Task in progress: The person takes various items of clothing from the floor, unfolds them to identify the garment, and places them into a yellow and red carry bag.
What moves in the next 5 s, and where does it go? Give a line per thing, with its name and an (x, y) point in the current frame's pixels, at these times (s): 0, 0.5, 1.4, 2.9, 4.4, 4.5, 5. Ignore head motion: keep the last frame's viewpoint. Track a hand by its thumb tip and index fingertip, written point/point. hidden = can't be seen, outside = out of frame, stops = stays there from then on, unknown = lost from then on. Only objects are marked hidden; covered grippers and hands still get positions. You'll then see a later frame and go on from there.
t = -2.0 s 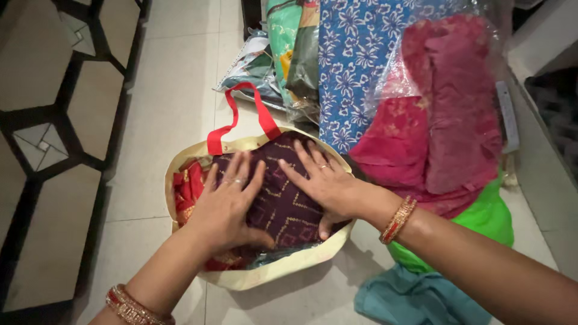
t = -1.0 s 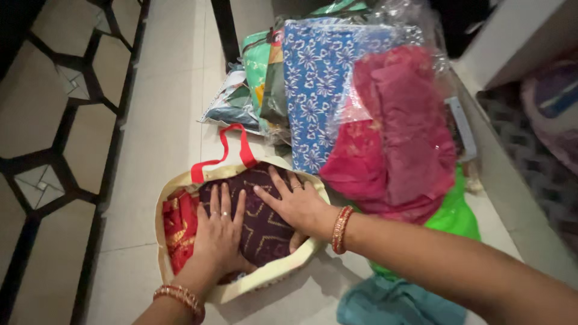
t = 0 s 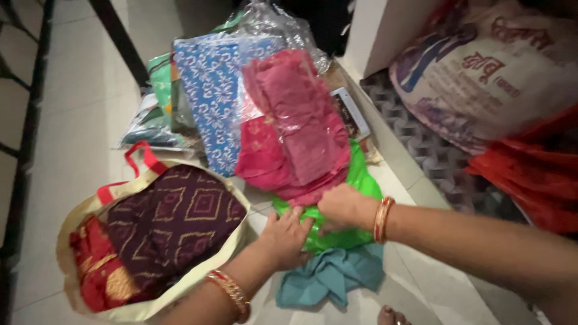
green plastic bag: (343, 215) (350, 204) (383, 180) (219, 178) (142, 205) (147, 209) (141, 211)
pink garment in clear plastic wrap: (291, 126) (287, 120) (291, 120) (279, 174) stops
left hand: (306, 256)/(309, 212) (316, 206)/(321, 194) (318, 182)/(338, 156) (147, 174)/(176, 133) (189, 271)/(187, 266) (115, 263)/(123, 252) (68, 218)/(69, 201)
right hand: (324, 238)/(337, 214) (346, 177)/(364, 159) (369, 158)/(382, 132) (275, 150)/(260, 121) (190, 239)/(180, 205) (195, 241)/(179, 220) (187, 259)/(187, 212)

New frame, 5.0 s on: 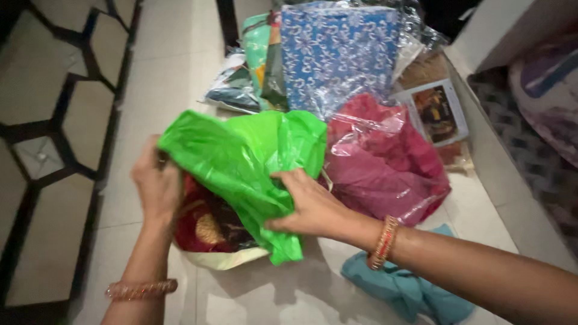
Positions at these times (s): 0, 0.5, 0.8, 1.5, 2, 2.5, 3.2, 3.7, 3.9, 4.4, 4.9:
green plastic bag: (253, 167) (269, 166) (297, 161) (235, 177) (258, 160) (357, 150) (330, 146) (325, 157) (353, 149) (419, 165) (326, 99)
left hand: (176, 154)/(178, 139) (208, 174)/(229, 190) (280, 197)/(241, 151) (214, 142)/(233, 119) (318, 38)/(293, 64) outside/(356, 29) (268, 119)/(247, 129) (276, 113)/(256, 115) (261, 73)/(245, 87) (297, 61)/(299, 68) (209, 96)/(194, 95)
right hand: (273, 225)/(278, 178) (301, 152)/(276, 127) (311, 201)/(297, 184) (248, 193)/(252, 176) (300, 145)/(288, 84) (349, 87)/(329, 104) (303, 152)/(290, 160) (298, 177)/(286, 180) (337, 183)/(324, 184) (383, 206)/(369, 204) (464, 72)/(444, 57)

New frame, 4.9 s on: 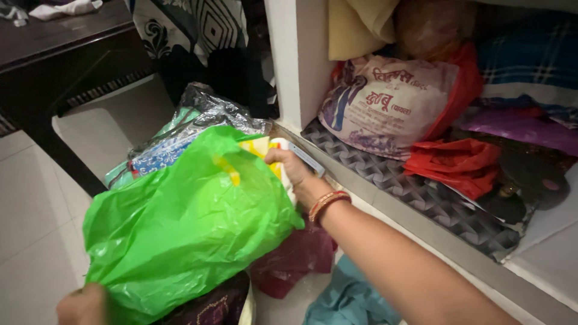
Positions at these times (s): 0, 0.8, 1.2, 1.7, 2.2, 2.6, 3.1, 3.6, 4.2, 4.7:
green plastic bag: (190, 226) (196, 233) (201, 235) (157, 268) stops
white cloth: (284, 167) (338, 128) (333, 80) (230, 213) (232, 225) (226, 220) (233, 226) (263, 208) (266, 225) (185, 139)
yellow floral cloth with orange marks: (248, 162) (288, 143) (280, 92) (259, 174) (241, 247) stops
left hand: (90, 277)/(72, 286) (217, 265)/(193, 232) (212, 279)/(198, 246) (194, 239)/(201, 248) (210, 214)/(184, 204) (236, 247)/(237, 237) (202, 221)/(193, 219) (212, 212)/(207, 209) (239, 223)/(245, 217) (107, 104)/(103, 98)
right hand: (265, 160)/(251, 156) (305, 110)/(282, 110) (306, 64)/(290, 54) (235, 284)/(213, 236) (238, 205)/(241, 187) (248, 191)/(243, 193) (264, 185)/(261, 201) (310, 196)/(304, 194) (294, 203)/(286, 210) (221, 87)/(215, 92)

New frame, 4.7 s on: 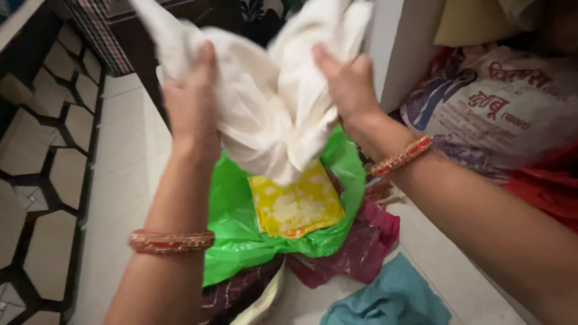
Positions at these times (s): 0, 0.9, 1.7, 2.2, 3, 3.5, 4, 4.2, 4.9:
white cloth: (266, 99) (268, 205) (264, 161) (268, 162) (233, 157) (314, 131) (344, 128) (354, 118) (339, 193)
yellow floral cloth with orange marks: (296, 209) (296, 209) (296, 209) (296, 209) (296, 209) (296, 209) (298, 218) (301, 204) (291, 197)
yellow floral cloth: (294, 199) (294, 199) (294, 199) (294, 199) (294, 199) (294, 199) (296, 212) (300, 199) (291, 198)
left hand: (206, 48)/(204, 42) (153, 229)/(168, 238) (261, 198)/(233, 162) (260, 189)/(262, 155) (228, 108)/(195, 70) (252, 211)/(251, 202) (285, 210)/(262, 205) (294, 189)/(286, 179) (273, 145)/(285, 158)
right hand: (317, 50)/(308, 56) (367, 165)/(361, 176) (306, 175)/(312, 141) (302, 191)/(284, 160) (232, 171)/(248, 117) (323, 118)/(318, 108) (350, 129)/(346, 110) (363, 119)/(361, 107) (341, 166)/(331, 163)

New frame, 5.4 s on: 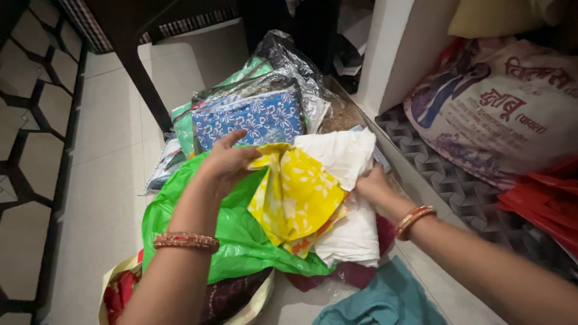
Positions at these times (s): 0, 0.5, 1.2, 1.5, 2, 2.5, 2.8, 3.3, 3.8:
white cloth: (343, 194) (362, 219) stops
yellow floral cloth with orange marks: (296, 194) (292, 199) (302, 189) (285, 173) (268, 158) (220, 113) (267, 183) (279, 183) (304, 209)
yellow floral cloth: (296, 194) (292, 204) (305, 205) (301, 212) (289, 241) (270, 279) stops
left hand: (257, 154)/(246, 133) (256, 141)/(238, 129) (280, 185)/(257, 137) (253, 136)/(265, 138) (213, 92)/(226, 78) outside (178, 82)/(193, 64) (219, 169)/(227, 155) (253, 213)/(246, 203)
right hand: (352, 177)/(357, 164) (298, 184)/(299, 182) (267, 143)/(280, 148) (297, 172)/(286, 147) (248, 113)/(235, 83) (210, 82)/(209, 13) (274, 141)/(261, 122) (299, 152)/(297, 153) (327, 193)/(327, 187)

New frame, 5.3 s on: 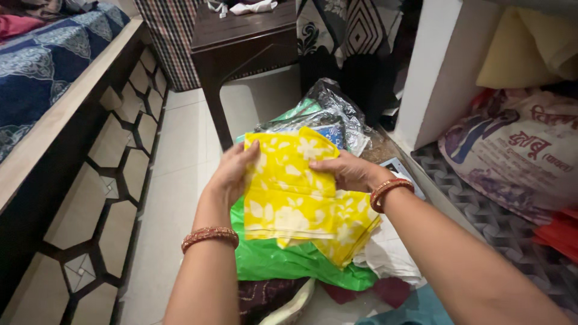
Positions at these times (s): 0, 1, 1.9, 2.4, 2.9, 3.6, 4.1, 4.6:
white cloth: (393, 244) (393, 244) (393, 244) (383, 222) (405, 216) (434, 216) (419, 193) (308, 164)
yellow floral cloth with orange marks: (348, 230) (345, 217) (401, 212) (391, 213) (426, 223) (446, 230) (436, 264) (436, 264)
yellow floral cloth: (289, 188) (341, 211) (399, 210) (389, 210) (424, 221) (445, 227) (433, 262) (433, 262)
left hand: (258, 143)/(265, 140) (319, 202)/(305, 195) (380, 213)/(374, 206) (377, 206)/(332, 199) (413, 224)/(392, 203) (423, 219)/(411, 214) (400, 163)/(386, 177) (316, 143)/(319, 137)
right hand: (311, 165)/(302, 155) (362, 210)/(364, 206) (409, 194)/(400, 191) (398, 201)/(429, 196) (393, 196)/(394, 204) (432, 206)/(440, 206) (410, 152)/(408, 165) (312, 165)/(307, 150)

